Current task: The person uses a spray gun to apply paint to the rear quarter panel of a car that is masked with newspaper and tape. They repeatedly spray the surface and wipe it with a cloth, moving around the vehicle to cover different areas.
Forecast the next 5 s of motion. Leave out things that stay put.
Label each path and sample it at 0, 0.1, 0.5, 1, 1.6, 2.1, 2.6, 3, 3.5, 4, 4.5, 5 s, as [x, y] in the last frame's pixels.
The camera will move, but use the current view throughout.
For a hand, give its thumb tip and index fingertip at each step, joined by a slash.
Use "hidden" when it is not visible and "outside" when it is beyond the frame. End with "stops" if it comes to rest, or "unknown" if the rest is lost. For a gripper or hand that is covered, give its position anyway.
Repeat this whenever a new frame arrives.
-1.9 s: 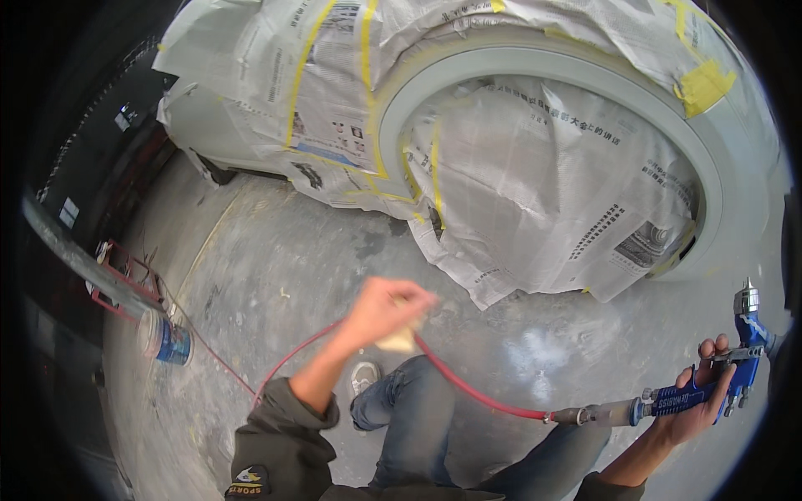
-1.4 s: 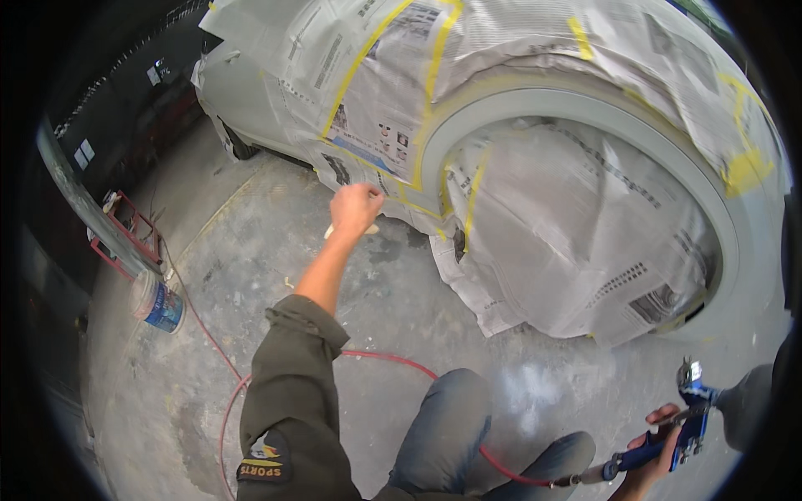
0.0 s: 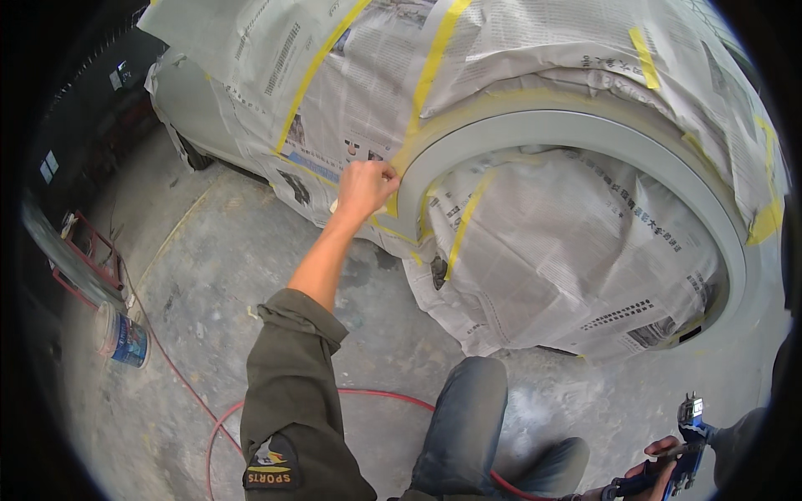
blue spray gun with gray cup: [693, 445] [692, 446] [677, 450] [699, 415] [698, 456] [683, 489] [677, 497] [674, 492] [669, 480] [664, 448] [655, 431] [663, 442]
pale yellow cloth: [335, 207] [331, 201] [374, 269] [495, 441] [517, 457] [504, 466] [528, 463] [532, 457] [597, 432] [637, 446] [646, 428] [634, 429]
red air hose: [382, 393] [383, 396] [415, 410] [256, 452] [268, 500] outside outside outside outside [612, 480] [608, 459] [565, 419]
left hand: [395, 179]/[389, 175] [396, 172]/[390, 167] [395, 226]/[389, 226] [505, 390]/[513, 396] [531, 436]/[531, 428] [519, 440]/[520, 428] [541, 440]/[543, 431] [543, 437]/[545, 431] [608, 419]/[606, 413] [652, 432]/[646, 430] [661, 416]/[665, 409] [694, 355]/[726, 329]
right hand: [674, 461]/[664, 444] [674, 462]/[664, 444] [665, 464]/[660, 445] [680, 454]/[672, 432] [680, 477]/[672, 466] [673, 498]/[669, 482] outside/[666, 488] [665, 499]/[661, 485] [665, 490]/[669, 459] [636, 451]/[642, 439] [634, 433]/[637, 420] [651, 445]/[659, 427]

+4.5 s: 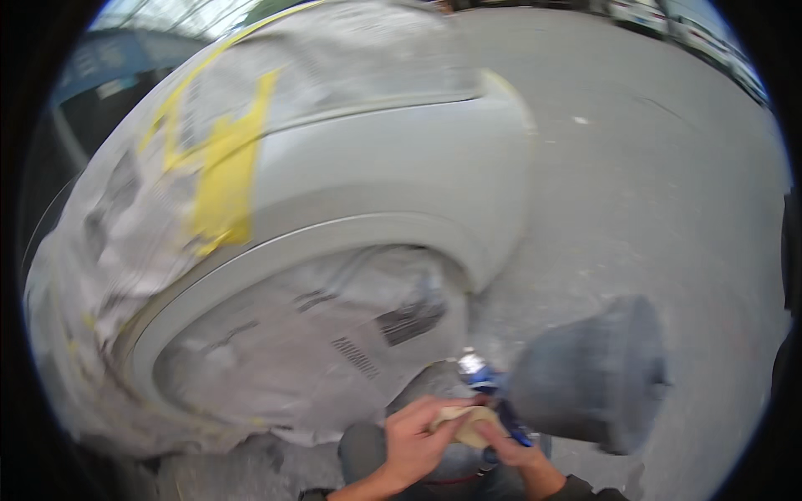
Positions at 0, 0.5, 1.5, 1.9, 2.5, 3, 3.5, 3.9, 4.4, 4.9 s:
blue spray gun with gray cup: [514, 391] [545, 382] [530, 396] [529, 396] [525, 396] [527, 396] [532, 394] [536, 396] [540, 395] [544, 391]
pale yellow cloth: [470, 426] [481, 419] [468, 426] [465, 427] [464, 427] [466, 426] [471, 422] [475, 421] [477, 418] [486, 415]
red air hose: [461, 480] outside [338, 494] [330, 493] [322, 496] [327, 491] [347, 483] [358, 481] [449, 454] [446, 460]
left hand: [459, 416]/[457, 404] [413, 337]/[418, 263] [396, 307]/[398, 240] [321, 322]/[297, 256] [366, 316]/[340, 247] [322, 324]/[291, 262] [412, 303]/[396, 237] [450, 310]/[445, 250] [379, 308]/[358, 240] [254, 381]/[207, 339]
right hand: [474, 431]/[471, 411] [515, 417]/[529, 367] [504, 427]/[522, 377] [501, 425]/[519, 379] [497, 424]/[506, 390] [499, 420]/[502, 396] [511, 414]/[514, 390] [510, 422]/[526, 381] stops

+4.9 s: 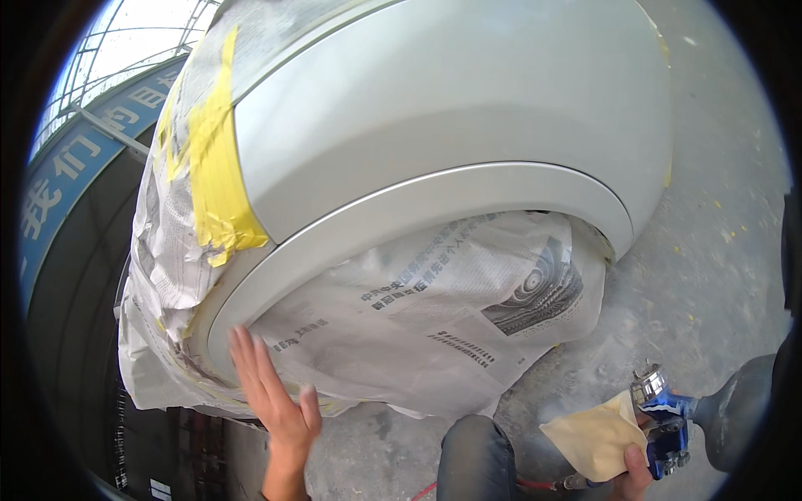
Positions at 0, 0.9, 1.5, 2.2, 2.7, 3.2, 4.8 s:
blue spray gun with gray cup: [669, 420] hidden hidden hidden hidden hidden outside
pale yellow cloth: [597, 437] outside [481, 493] [493, 481] [632, 392] [629, 412] [554, 435]
red air hose: [533, 483] outside outside outside outside outside [447, 460]
left hand: [317, 385]/[263, 339] [481, 497]/[488, 481] [471, 488]/[483, 478] [485, 471]/[501, 463] [619, 392]/[631, 383] [611, 422]/[629, 405] [542, 446]/[560, 413]

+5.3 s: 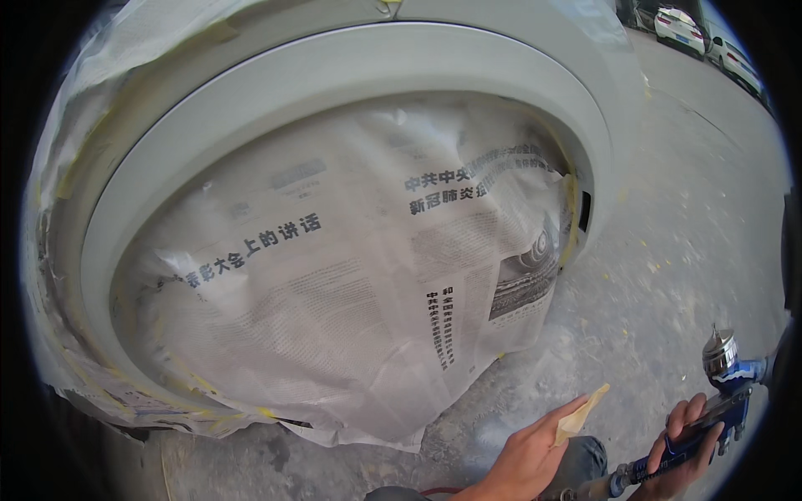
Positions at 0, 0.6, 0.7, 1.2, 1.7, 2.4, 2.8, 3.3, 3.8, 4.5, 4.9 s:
blue spray gun with gray cup: [736, 388] [721, 435] [725, 412] [737, 393] [704, 388] [742, 340] hidden hidden hidden hidden hidden
pale yellow cloth: [579, 416] [592, 379] [590, 371] [580, 369] [581, 373] [536, 386] [522, 389] [461, 479] [427, 486] [442, 475] [447, 473]
red air hose: [439, 491] outside outside outside outside outside hidden hidden hidden hidden hidden
left hand: [572, 422]/[583, 397] [574, 393]/[582, 367] [576, 387]/[583, 366] [567, 387]/[577, 361] [569, 387]/[580, 362] [517, 388]/[521, 379] [503, 404]/[508, 394] [434, 481]/[442, 458] [396, 490]/[396, 470] [406, 476]/[412, 456] [417, 472]/[422, 456]
right hand: [720, 430]/[695, 406] [698, 478]/[645, 458] [708, 459]/[657, 444] [725, 418]/[692, 409] [693, 404]/[673, 398] [727, 359]/[711, 352] unknown

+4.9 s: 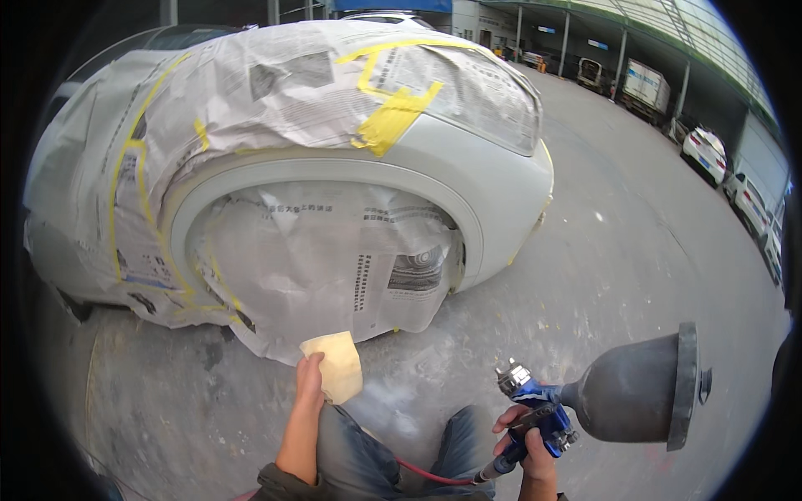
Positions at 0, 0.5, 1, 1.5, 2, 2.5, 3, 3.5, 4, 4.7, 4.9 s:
blue spray gun with gray cup: [549, 410] [560, 394] [575, 384] [581, 365] [571, 368] [588, 370] [581, 372] [568, 384] [574, 371] [555, 350] [555, 351]
pale yellow cloth: [336, 364] [343, 364] [351, 361] [358, 354] [358, 354] [360, 355] [357, 357] [345, 363] [344, 371] [358, 375] [359, 376]
red air hose: [432, 477] [418, 477] [228, 494] [221, 497] [224, 495] [221, 495] [229, 486] [428, 466] [448, 431] [431, 404] [423, 405]
left hand: [320, 354]/[326, 350] [328, 356]/[336, 353] [334, 354]/[343, 352] [343, 351]/[351, 347] [343, 351]/[352, 350] [345, 352]/[354, 348] [342, 355]/[351, 352] [331, 358]/[338, 350] [330, 365]/[336, 357] [342, 371]/[343, 362] [343, 371]/[344, 363]
right hand: [534, 427]/[526, 394] [544, 415]/[526, 400] [562, 402]/[543, 391] [566, 383]/[547, 377] [558, 387]/[538, 382] [572, 389]/[550, 380] [572, 393]/[549, 384] [557, 405]/[537, 392] [572, 384]/[543, 381] [552, 359]/[528, 365] [551, 359]/[530, 364]

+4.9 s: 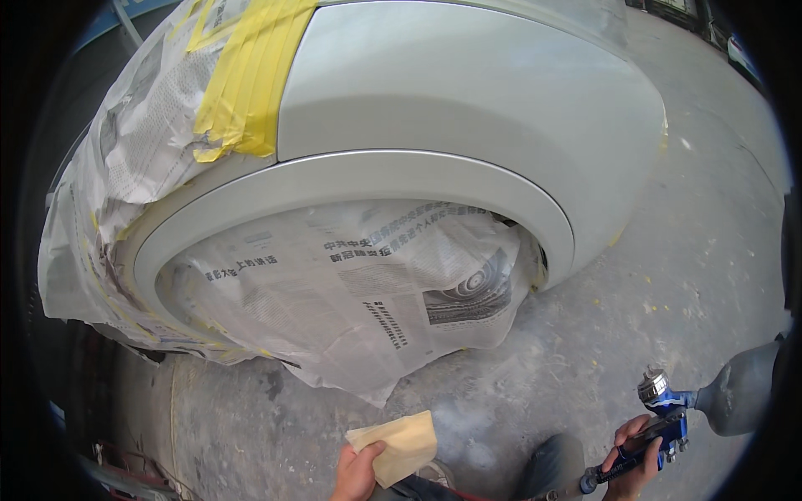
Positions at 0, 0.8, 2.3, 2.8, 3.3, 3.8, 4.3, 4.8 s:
blue spray gun with gray cup: [672, 415] [649, 422] hidden hidden hidden hidden hidden hidden
pale yellow cloth: [400, 447] [450, 439] hidden hidden hidden hidden hidden outside
red air hose: [474, 497] outside hidden hidden hidden hidden hidden outside
left hand: [376, 445]/[381, 431] [427, 440]/[439, 432] unknown
right hand: [664, 432]/[634, 431] [615, 455]/[605, 430] unknown

